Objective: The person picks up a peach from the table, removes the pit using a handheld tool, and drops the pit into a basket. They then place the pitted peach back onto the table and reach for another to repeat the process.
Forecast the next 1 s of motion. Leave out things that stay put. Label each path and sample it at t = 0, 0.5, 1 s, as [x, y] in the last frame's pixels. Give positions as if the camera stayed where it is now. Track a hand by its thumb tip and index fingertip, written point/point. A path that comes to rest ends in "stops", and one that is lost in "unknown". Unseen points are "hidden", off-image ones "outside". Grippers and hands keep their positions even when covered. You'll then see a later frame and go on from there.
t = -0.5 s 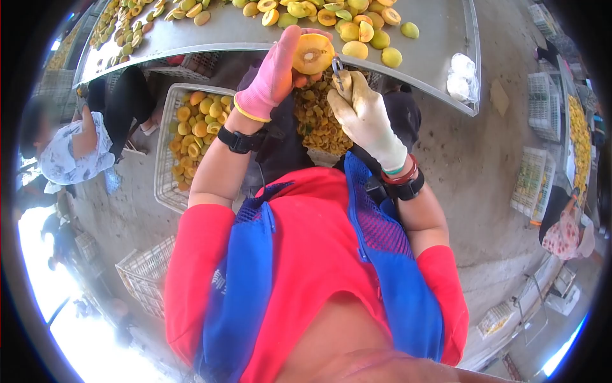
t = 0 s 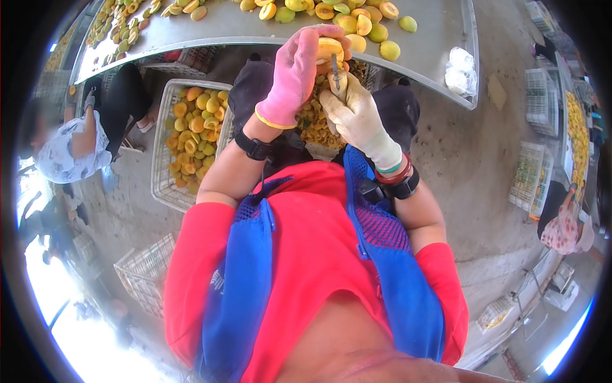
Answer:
left hand: [304, 29]/[338, 34] [325, 36]/[347, 39] [304, 30]/[347, 52]
right hand: [322, 99]/[329, 92] [324, 98]/[329, 91] [322, 109]/[324, 112]

